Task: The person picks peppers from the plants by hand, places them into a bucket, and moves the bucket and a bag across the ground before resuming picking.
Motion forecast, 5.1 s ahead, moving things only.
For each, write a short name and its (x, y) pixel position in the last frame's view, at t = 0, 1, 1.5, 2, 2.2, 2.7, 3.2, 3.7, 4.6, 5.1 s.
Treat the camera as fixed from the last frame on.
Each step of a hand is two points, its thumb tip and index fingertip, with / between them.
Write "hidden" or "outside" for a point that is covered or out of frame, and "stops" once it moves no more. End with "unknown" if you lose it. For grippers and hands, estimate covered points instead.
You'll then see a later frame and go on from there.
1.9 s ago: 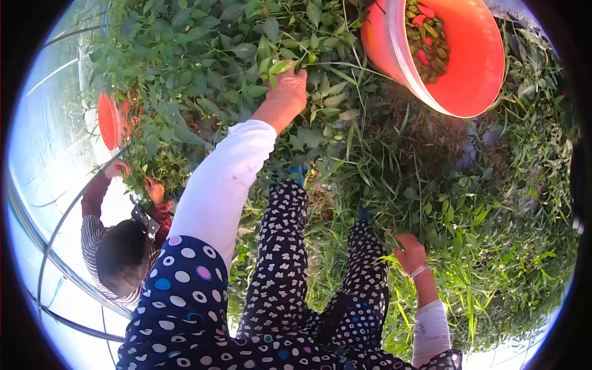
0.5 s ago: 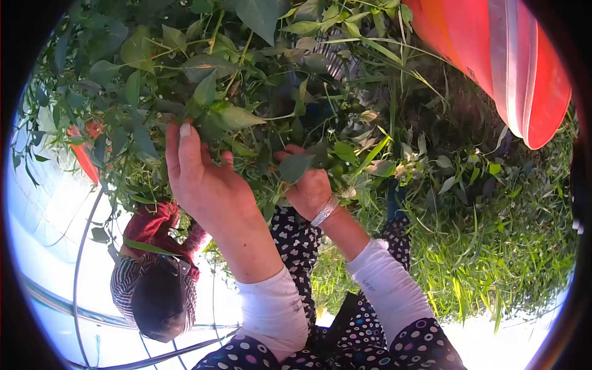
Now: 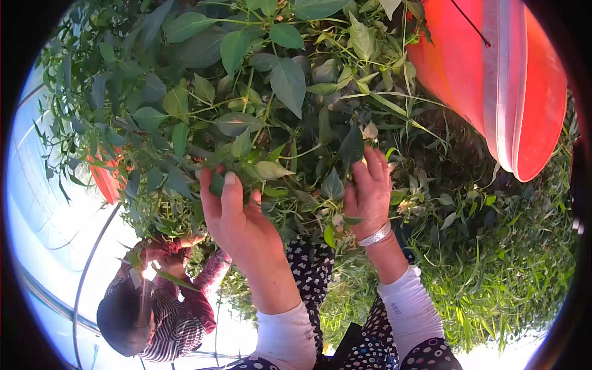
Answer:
leafy pepper branch: hidden hidden (151, 118) (144, 191) (156, 200) (174, 190) (177, 188) (158, 192) (193, 183) (204, 181)
left hand: (232, 179)/(208, 167) (168, 165)/(173, 147) (158, 223)/(159, 157) (166, 195)/(136, 172) (177, 186)/(152, 155) (183, 167)/(178, 148) (189, 182)/(192, 166) (204, 242)/(198, 212) (189, 199)/(194, 173) (188, 204)/(196, 187)
right hand: (355, 183)/(354, 156) outside outside (199, 157)/(187, 124) (219, 175)/(203, 132) (234, 170)/(207, 130) (255, 176)/(214, 139) (142, 196)/(143, 177) (341, 95)/(336, 80) (340, 78)/(340, 74)

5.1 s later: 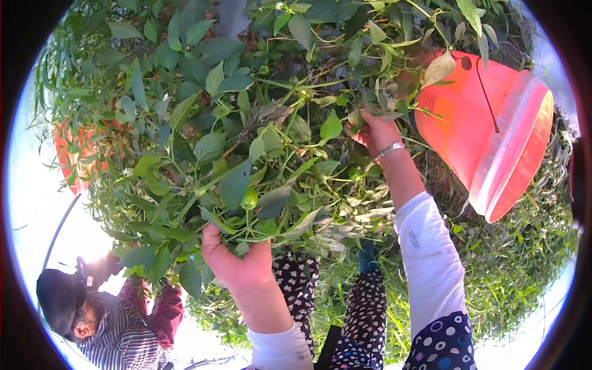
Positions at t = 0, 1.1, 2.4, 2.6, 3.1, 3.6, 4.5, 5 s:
handful of green peppers: hidden hidden hidden (389, 158) (381, 210) (405, 240) (522, 148) hidden
leafy pepper branch: (231, 194) (221, 194) (237, 198) (241, 199) (243, 201) (248, 193) (257, 196) (239, 199)
left hand: (210, 217)/(216, 199) (201, 215)/(209, 195) (216, 221)/(221, 199) (220, 223)/(226, 200) (222, 224)/(228, 199) (232, 223)/(230, 200) (240, 223)/(240, 196) (220, 225)/(221, 204)
right hand: (362, 113)/(361, 109) (372, 159)/(369, 152) (374, 184)/(368, 178) (406, 135)/(387, 139) (388, 186)/(370, 195) (399, 238)/(400, 244) (533, 221)/(537, 202) (367, 147)/(378, 142)

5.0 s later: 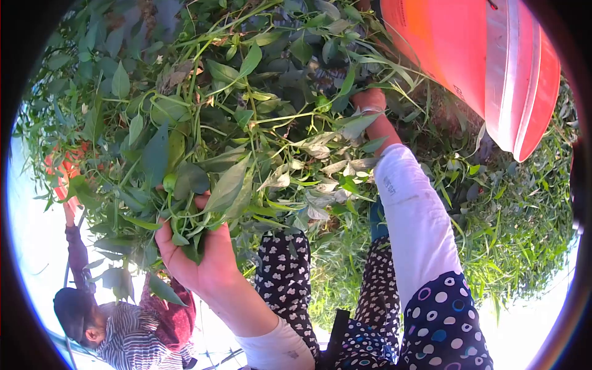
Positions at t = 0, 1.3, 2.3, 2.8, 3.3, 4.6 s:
orange bucket with peppers: (481, 63) (481, 63) (492, 35) (465, 0) (473, 19) (481, 26)
left hand: (158, 218)/(159, 193) (171, 214)/(169, 185) unknown
right hand: (350, 92)/(363, 85) (379, 193)/(381, 161) unknown

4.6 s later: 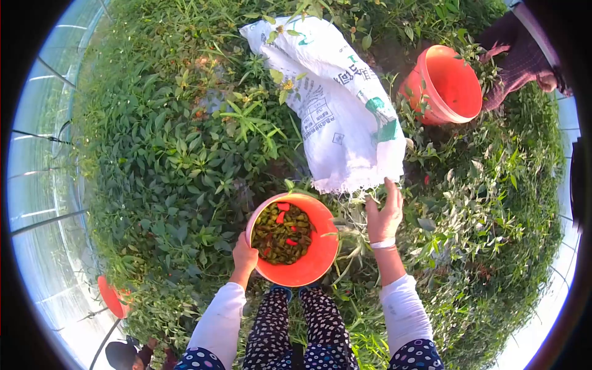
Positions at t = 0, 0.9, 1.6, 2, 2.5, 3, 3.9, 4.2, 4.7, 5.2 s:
orange bucket with peppers: (292, 240) (241, 301) (220, 286) (217, 297) (197, 305) (201, 282) (256, 79) (237, 95) stops
white woven sack: (338, 106) (367, 219) (515, 332) (469, 270) (437, 285) (410, 291) stops
left hand: (252, 247)/(248, 234) (214, 346)/(201, 334) (199, 339)/(195, 331) (193, 348)/(185, 337) (184, 356)/(177, 346) (173, 336)/(168, 328) (253, 87)/(252, 89) (241, 119)/(236, 126) (292, 184)/(291, 187) (288, 179)/(289, 184)

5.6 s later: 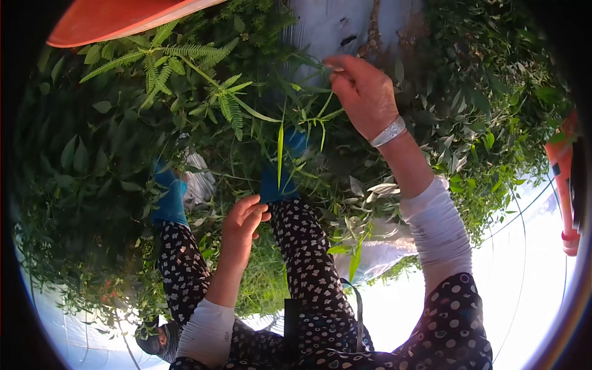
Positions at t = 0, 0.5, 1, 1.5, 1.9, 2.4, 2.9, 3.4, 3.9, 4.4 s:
left hand: (259, 209)/(257, 197) (257, 210)/(256, 200) (252, 207)/(254, 199) (249, 208)/(253, 199) (260, 213)/(262, 202) (266, 228)/(263, 205) (261, 238)/(262, 225) (230, 232)/(224, 219) (187, 278)/(156, 255) (121, 267)/(115, 256)
right hand: (330, 84)/(329, 63) (361, 110)/(381, 92) (367, 116)/(368, 106) (394, 145)/(391, 139) (376, 209)/(377, 198) (275, 237)/(267, 215) (274, 240)/(265, 221) (298, 222)/(291, 203) (204, 244)/(200, 225) (302, 251)/(287, 234)

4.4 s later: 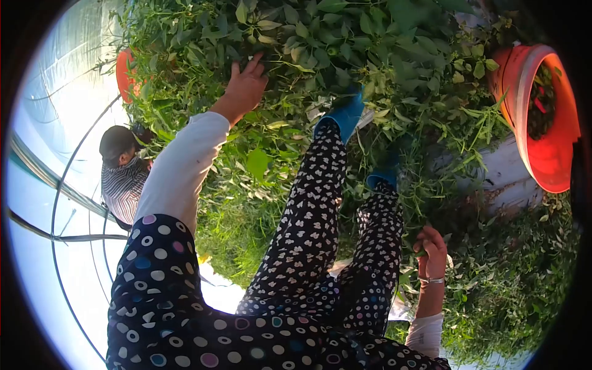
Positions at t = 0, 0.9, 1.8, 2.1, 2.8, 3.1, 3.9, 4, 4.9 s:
handful of green peppers: hidden hidden hidden hidden hidden hidden (421, 176) (429, 156) (424, 120)
left hand: (254, 91)/(261, 79) (399, 57)/(420, 41) (356, 82)/(366, 67) (380, 112)/(378, 112) (367, 102)/(366, 114) (361, 98)/(360, 113) (369, 97)/(367, 112) (369, 101)/(367, 115) (365, 101)/(365, 118)
right hand: (426, 242)/(426, 228) (413, 234)/(412, 225) (378, 134)/(380, 124) (376, 139)/(381, 121) (453, 153)/(454, 143) (454, 185)/(459, 173) (421, 158)/(418, 161) (430, 135)/(429, 136) (411, 120)/(410, 118)

